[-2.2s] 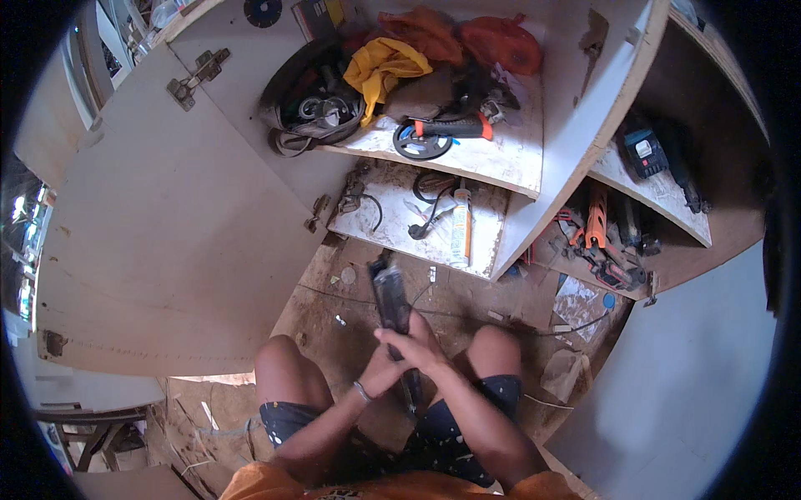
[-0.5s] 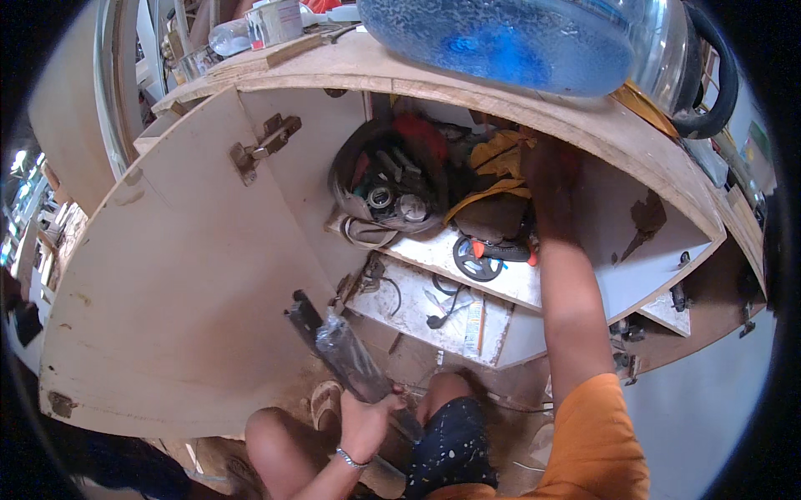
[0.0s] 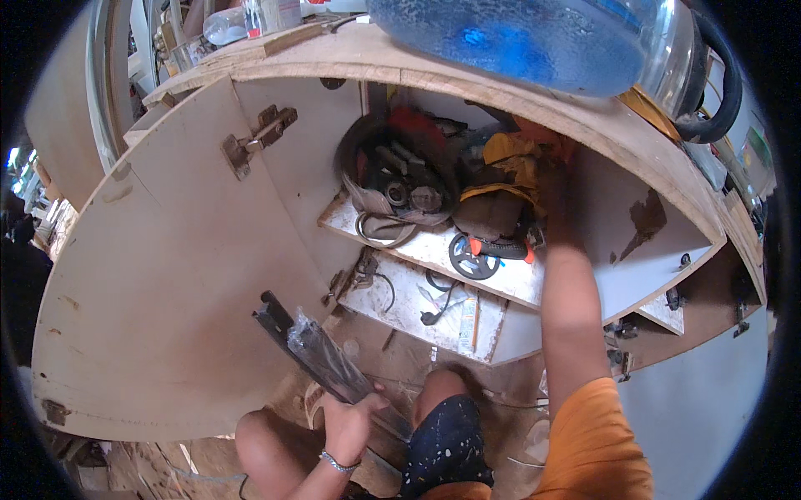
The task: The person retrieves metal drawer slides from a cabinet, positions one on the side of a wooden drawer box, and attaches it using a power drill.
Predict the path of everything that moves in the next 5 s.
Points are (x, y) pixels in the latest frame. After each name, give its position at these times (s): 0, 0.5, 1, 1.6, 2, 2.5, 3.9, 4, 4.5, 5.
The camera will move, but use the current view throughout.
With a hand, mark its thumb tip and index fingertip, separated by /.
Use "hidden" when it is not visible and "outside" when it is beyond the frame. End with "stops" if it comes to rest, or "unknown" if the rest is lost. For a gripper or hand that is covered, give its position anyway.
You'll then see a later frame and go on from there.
bundle of black drawer slides in plastic: (330, 362) (342, 360) (347, 357) (362, 352) (359, 350) (337, 344) hidden hidden hidden hidden
yellow cloth: (511, 160) (504, 164) (488, 170) (488, 170) (488, 170) (488, 170) (488, 170) (488, 170) hidden hidden
dark tool bag with strap: (396, 172) (396, 172) (404, 169) (424, 172) (407, 158) (395, 175) stops
left hand: (379, 403)/(372, 387) (387, 402)/(382, 390) (392, 398)/(385, 385) (396, 399)/(387, 388) (393, 397)/(383, 383) (375, 378)/(363, 367) (411, 353)/(408, 360) (388, 370)/(384, 377) outside outside
right hand: (539, 151)/(551, 130) (510, 142)/(518, 125) (379, 174)/(384, 173) (464, 164)/(467, 155) (390, 144)/(399, 133) (379, 431)/(380, 411) (549, 235)/(565, 219) (548, 245)/(564, 240) outside (439, 452)/(444, 441)

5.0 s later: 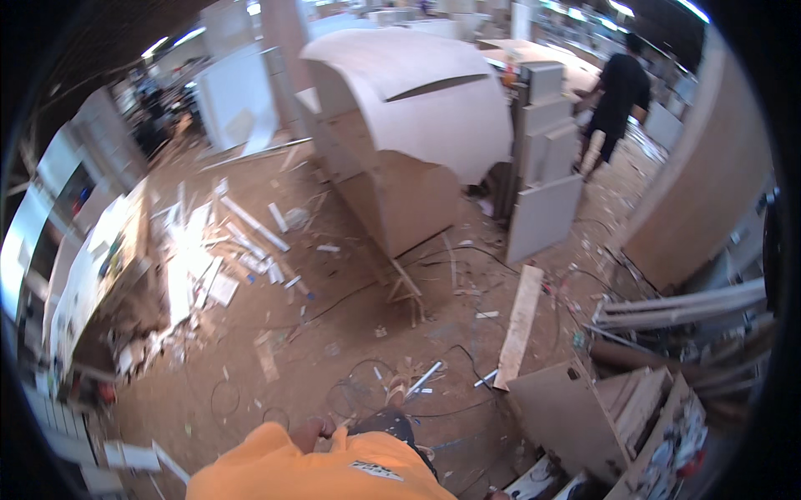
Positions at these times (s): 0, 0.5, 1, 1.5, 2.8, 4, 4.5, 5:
off-white cabinet door with latch: (566, 415) (566, 415) (578, 422) (563, 433) (562, 419) (556, 402) (555, 428) (553, 456)
left hand: (339, 437)/(335, 432) (376, 347)/(378, 351) (380, 350)/(377, 351) (484, 366)/(477, 370) (489, 435)/(492, 429) (533, 351)/(525, 353) (393, 343)/(391, 345) (380, 406)/(381, 411)
right hand: (486, 486)/(484, 487) (489, 387)/(487, 387) (610, 379)/(615, 379) (589, 386)/(582, 397) (595, 392)/(594, 400) (591, 386)/(586, 392) (534, 331)/(532, 339) (428, 289)/(434, 295)

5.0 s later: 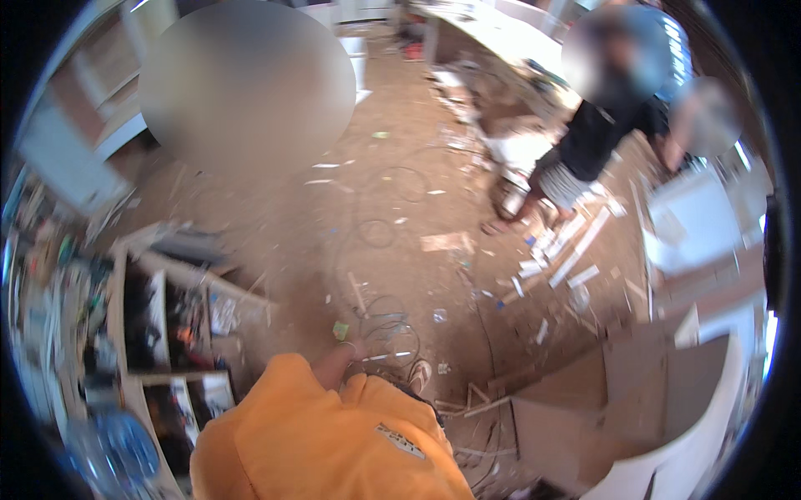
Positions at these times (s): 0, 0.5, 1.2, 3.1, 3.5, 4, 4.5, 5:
off-white cabinet door with latch: (244, 469) (217, 450) (217, 450) hidden hidden hidden hidden hidden
pale blue-grey cabinet door: (206, 278) (206, 278) (178, 297) hidden hidden hidden hidden hidden
left hand: (368, 358)/(363, 355) (317, 310)/(316, 304) (210, 337)/(207, 337) (194, 197)/(198, 201) (153, 205)/(155, 207) (141, 211)/(143, 215) (79, 223)/(86, 227) (71, 256)/(73, 258)
right hand: (466, 444)/(458, 447) (456, 361)/(454, 367) (380, 277)/(382, 283) (241, 123)/(242, 124) (201, 145)/(205, 146) (121, 164)/(123, 165) (124, 172)/(127, 171) (85, 205)/(88, 205)

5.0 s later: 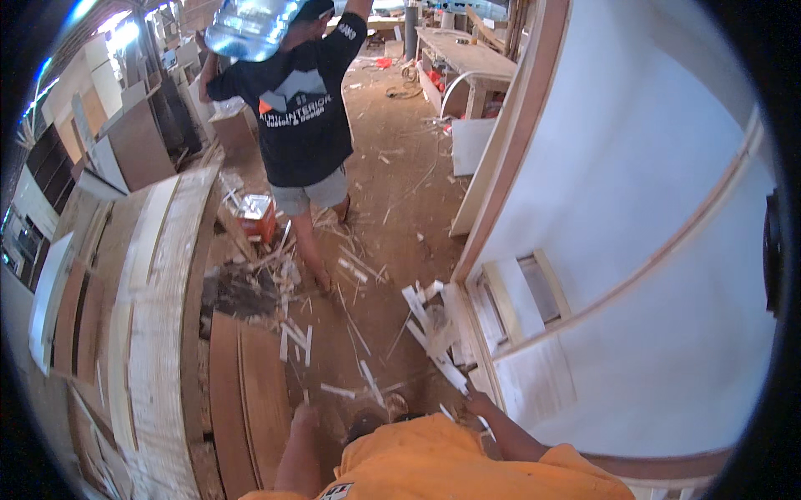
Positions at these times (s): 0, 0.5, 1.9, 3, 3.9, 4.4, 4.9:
left hand: (316, 408)/(315, 408) (324, 323)/(322, 327) (371, 115)/(369, 118) (371, 95)/(370, 96) (396, 73)/(396, 75) (364, 77)/(364, 79) (363, 80)/(363, 82)
right hand: (456, 404)/(459, 401) (421, 308)/(426, 310) (428, 114)/(428, 118) (439, 75)/(440, 81) (444, 78)/(445, 85) (436, 67)/(440, 68) (429, 72)/(431, 74)

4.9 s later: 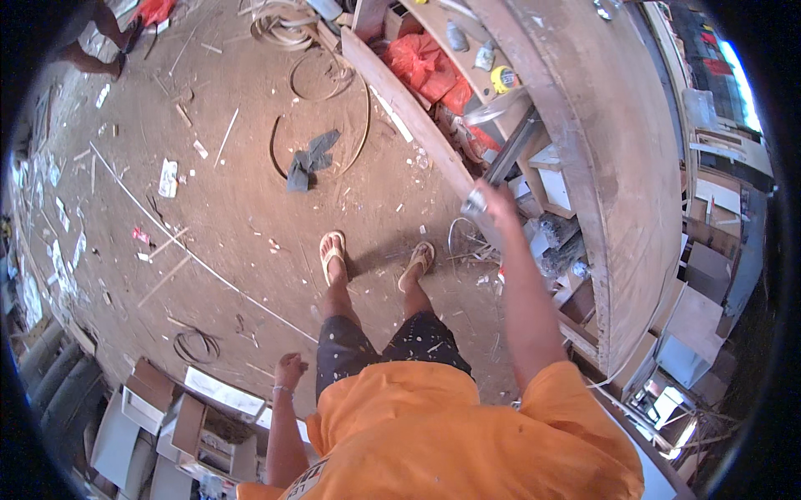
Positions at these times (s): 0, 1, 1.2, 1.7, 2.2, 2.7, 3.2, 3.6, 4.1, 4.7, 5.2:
pair of black metal drawer slides: (504, 160) (476, 269) (475, 243) (437, 104) (556, 153) (569, 438) outside outside (506, 498) (540, 485) (546, 487)
clear plastic wrapper: (493, 107) (320, 126) (250, 138) (170, 171) (170, 171) hidden hidden hidden hidden hidden hidden
left hand: (297, 355)/(299, 354) (451, 128)/(462, 139) (332, 68)/(336, 80) (261, 188)/(274, 179) unknown
right hand: (482, 181)/(488, 185) (506, 381)/(502, 369) (546, 351)/(555, 320) (552, 261)/(545, 244) (476, 371)/(474, 352) (464, 461)/(463, 457) outside outside outside (525, 492)/(525, 491) (528, 486)/(526, 487)

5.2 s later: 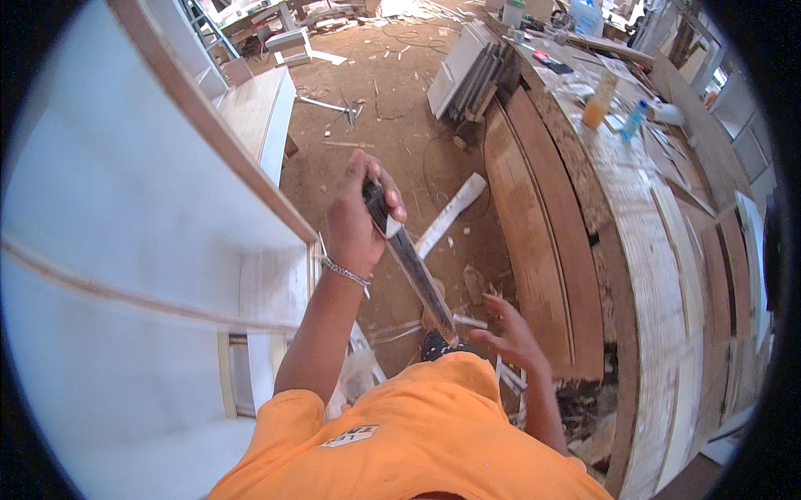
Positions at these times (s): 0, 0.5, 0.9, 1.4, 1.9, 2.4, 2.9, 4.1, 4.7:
pair of black metal drawer slides: (411, 262) (379, 94) (375, 47) (359, 19) outside outside outside outside outside
left hand: (353, 154)/(372, 172) (352, 56)/(358, 64) (351, 26)/(358, 29) (373, 27)/(371, 29) outside outside outside outside outside
right hand: (477, 333)/(489, 306) (397, 130)/(406, 136) (391, 70)/(396, 73) (376, 22)/(375, 22) outside outside outside outside outside

